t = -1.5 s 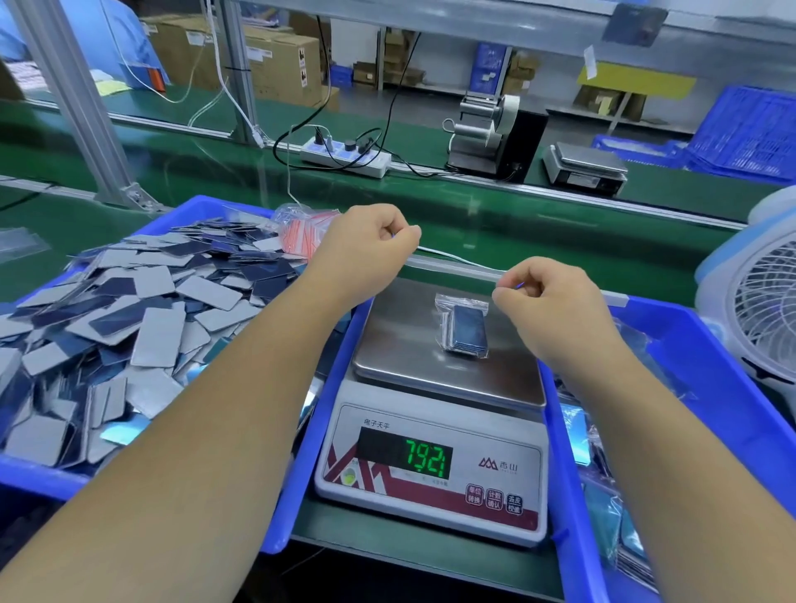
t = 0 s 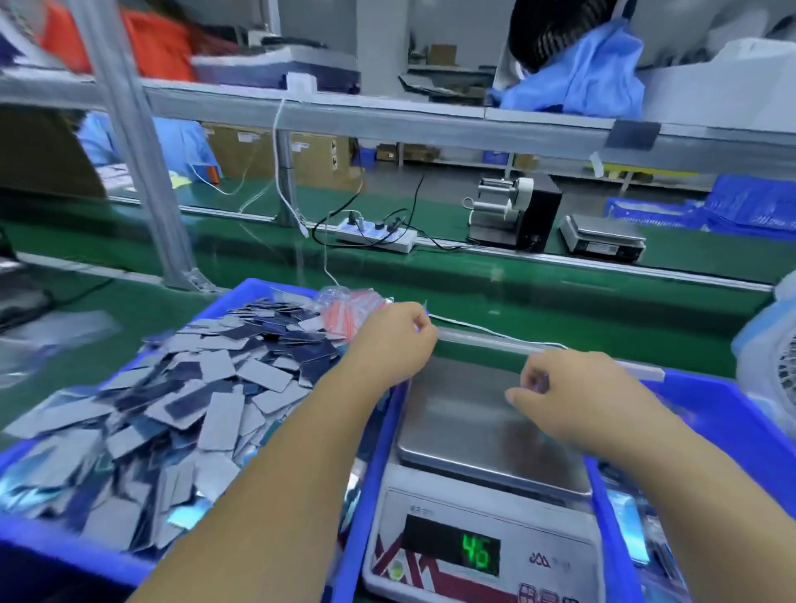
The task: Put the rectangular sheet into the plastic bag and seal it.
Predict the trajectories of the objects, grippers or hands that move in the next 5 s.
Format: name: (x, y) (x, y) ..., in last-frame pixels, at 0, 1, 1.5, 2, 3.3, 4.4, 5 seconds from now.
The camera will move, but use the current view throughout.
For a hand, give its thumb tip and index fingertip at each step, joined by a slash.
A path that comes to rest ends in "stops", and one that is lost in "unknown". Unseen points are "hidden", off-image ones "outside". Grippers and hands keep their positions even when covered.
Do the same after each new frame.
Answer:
bunch of grey and blue rectangular sheets: hidden hidden (305, 332) (326, 311) (397, 309) (496, 416) (496, 416)
left hand: (424, 326)/(427, 342) (306, 358)/(321, 330) (296, 322)/(306, 328) (316, 280)/(323, 276) (361, 283)/(368, 254) (430, 343)/(448, 350) (406, 345)/(423, 340)
right hand: (508, 385)/(533, 397) (470, 405)/(472, 419) (476, 398)/(478, 414) (485, 387)/(487, 404) (536, 357)/(529, 377) (529, 374)/(524, 390) (522, 375)/(521, 389)

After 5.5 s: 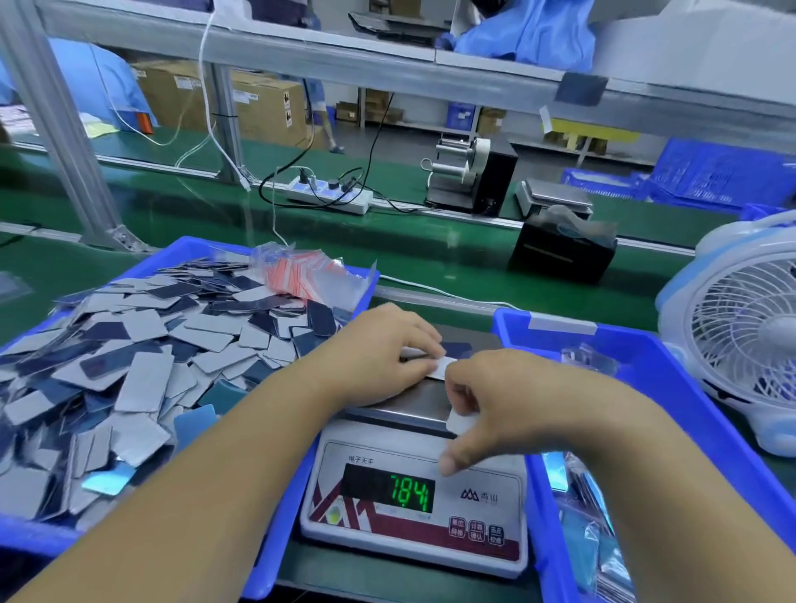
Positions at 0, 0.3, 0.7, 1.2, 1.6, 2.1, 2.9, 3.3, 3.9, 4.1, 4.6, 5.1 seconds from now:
bunch of grey and blue rectangular sheets: (444, 366) (445, 368) (451, 364) (436, 364) (444, 369) (442, 366) (418, 364) (423, 366) (444, 332) (446, 346) stops
left hand: (435, 357)/(446, 353) (433, 359)/(444, 356) (427, 352)/(448, 311) (388, 330)/(430, 298) (434, 338)/(403, 331) (429, 374)/(402, 356) (437, 370)/(405, 340) (412, 387)/(382, 357) (425, 357)/(429, 311) (423, 361)/(436, 322) (432, 350)/(453, 303) (420, 352)/(458, 294)
right hand: (437, 465)/(469, 408) (478, 410)/(485, 401) (479, 338)/(487, 337) (437, 335)/(439, 331) (449, 365)/(476, 348) (485, 401)/(494, 380) (432, 361)/(448, 355) (433, 380)/(458, 362) (440, 356)/(446, 345) (426, 371)/(431, 341) (427, 361)/(433, 335) (425, 361)/(421, 321)

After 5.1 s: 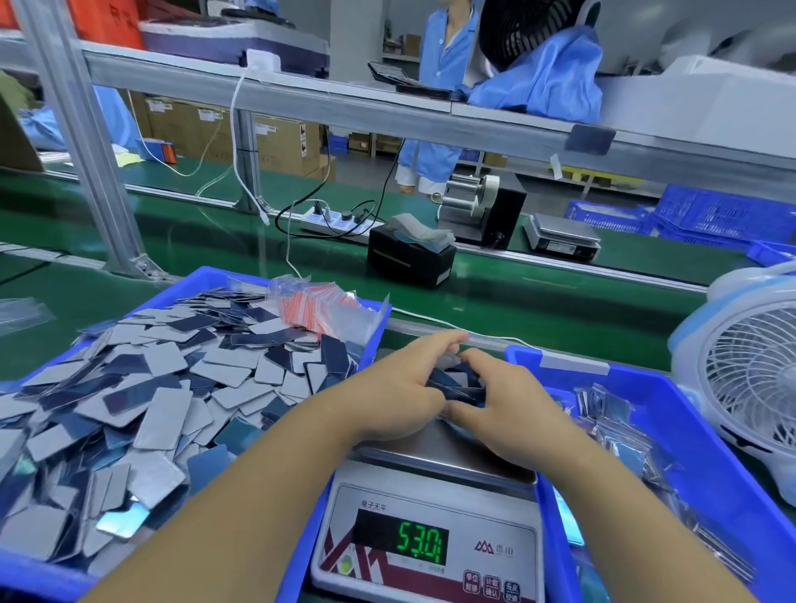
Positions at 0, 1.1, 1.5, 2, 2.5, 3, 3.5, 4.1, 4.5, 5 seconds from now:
bunch of grey and blue rectangular sheets: (456, 380) (456, 387) (457, 383) (458, 386) (458, 393) (457, 387) (460, 378) (466, 390) (481, 391) (461, 384)
left hand: (434, 395)/(471, 336) (446, 366)/(455, 366) (438, 389)/(465, 351) (445, 386)/(468, 360) (447, 392)/(460, 352) (433, 388)/(458, 347) (438, 390)/(482, 327) (437, 414)/(460, 335) (460, 420)/(471, 342) (443, 397)/(451, 316)
right hand: (438, 403)/(435, 362) (444, 401)/(455, 375) (442, 406)/(463, 379) (461, 379)/(457, 348) (493, 379)/(485, 385) (452, 403)/(446, 386) (448, 392)/(448, 378) (458, 398)/(452, 378) (459, 403)/(453, 391) (460, 393)/(473, 395)

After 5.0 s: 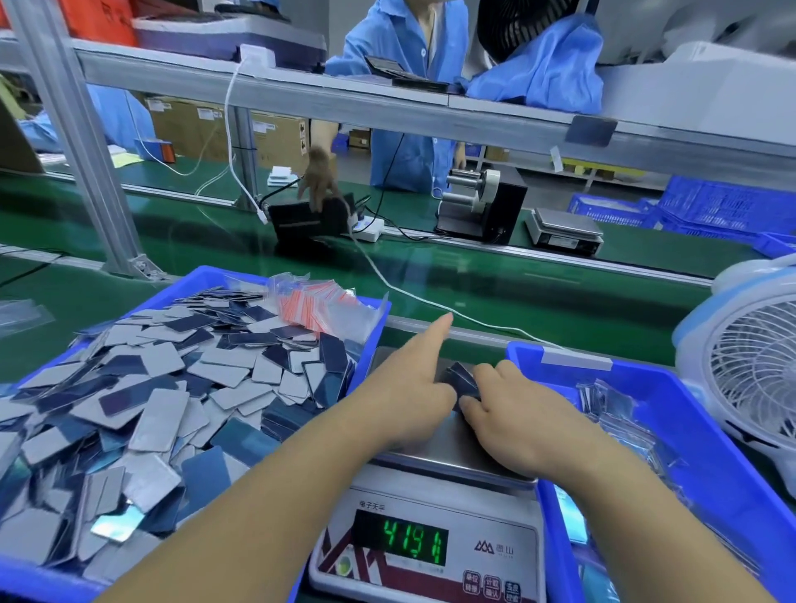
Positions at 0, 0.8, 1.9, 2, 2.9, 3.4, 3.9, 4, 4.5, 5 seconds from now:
bunch of grey and blue rectangular sheets: (460, 382) (468, 386) (443, 394) (440, 397) (445, 401) (445, 401) (445, 400) (444, 401) (441, 399) (443, 406)
small clear zip bag: hidden hidden hidden hidden (455, 316) (446, 311) (408, 307) (397, 299) (414, 310) (397, 310)
left hand: (442, 395)/(450, 313) (444, 404)/(457, 330) (333, 336)/(340, 340) (331, 322)/(349, 321) (444, 327)/(439, 274) (466, 359)/(455, 357) (431, 331)/(430, 349) (429, 321)/(415, 343) (442, 333)/(432, 348) (421, 292)/(405, 338)
right hand: (459, 391)/(473, 393) (465, 386)/(466, 392) (443, 396)/(441, 388) (439, 398)/(443, 386) (452, 340)/(454, 336) (466, 335)/(486, 317) (440, 376)/(459, 394) (440, 379)/(462, 396) (433, 402)/(458, 404) (432, 413)/(434, 400)

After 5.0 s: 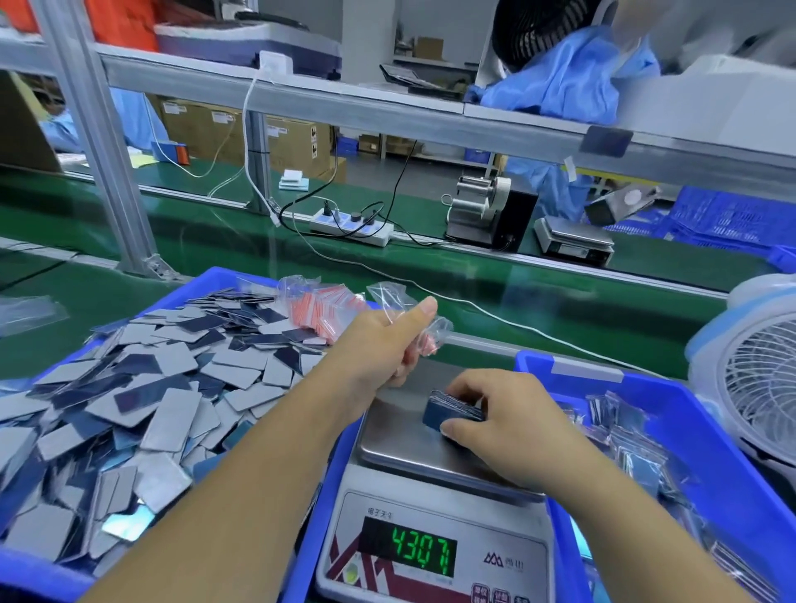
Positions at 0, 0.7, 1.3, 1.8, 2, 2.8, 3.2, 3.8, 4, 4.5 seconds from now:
bunch of grey and blue rectangular sheets: (453, 414) (476, 354) (471, 356) (470, 346) (459, 331) (469, 402) (457, 394) stops
small clear zip bag: (409, 316) (422, 319) (424, 323) (422, 305) (418, 301) (468, 390) (459, 381) stops
left hand: (434, 298)/(416, 345) (460, 317)/(455, 355) (459, 333)/(455, 351) (467, 333)/(460, 344) (448, 315)/(451, 321) (471, 366)/(477, 351) (453, 355)/(452, 350) (446, 357)/(444, 353) (441, 360)/(440, 359) (447, 359)/(447, 360)
right hand: (442, 421)/(445, 408) (465, 355)/(471, 345) (457, 360)/(466, 346) (455, 364)/(477, 344) (473, 358)/(479, 351) (464, 362)/(469, 357) (483, 363)/(486, 348) (482, 361)/(494, 352) (482, 361)/(499, 352) (477, 363)/(494, 357)

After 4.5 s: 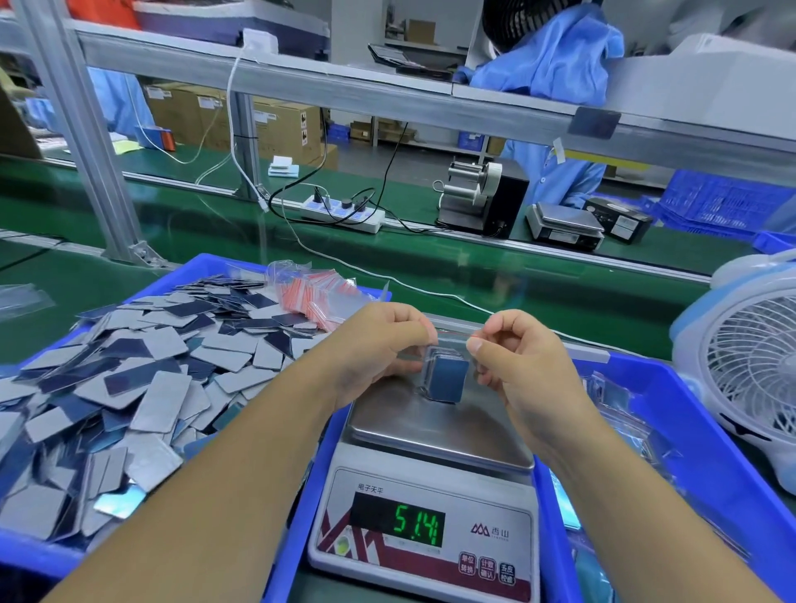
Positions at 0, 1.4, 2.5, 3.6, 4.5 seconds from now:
bunch of grey and blue rectangular sheets: (445, 377) (457, 383) (454, 393) hidden hidden
small clear zip bag: (446, 367) (456, 372) (452, 389) hidden hidden
left hand: (436, 339)/(435, 340) (440, 342)/(439, 346) (394, 309)/(401, 311) (476, 318)/(491, 321) (410, 317)/(426, 321)
right hand: (465, 343)/(481, 337) (470, 348)/(509, 336) (476, 357)/(474, 363) (470, 391)/(481, 380) (453, 382)/(464, 371)

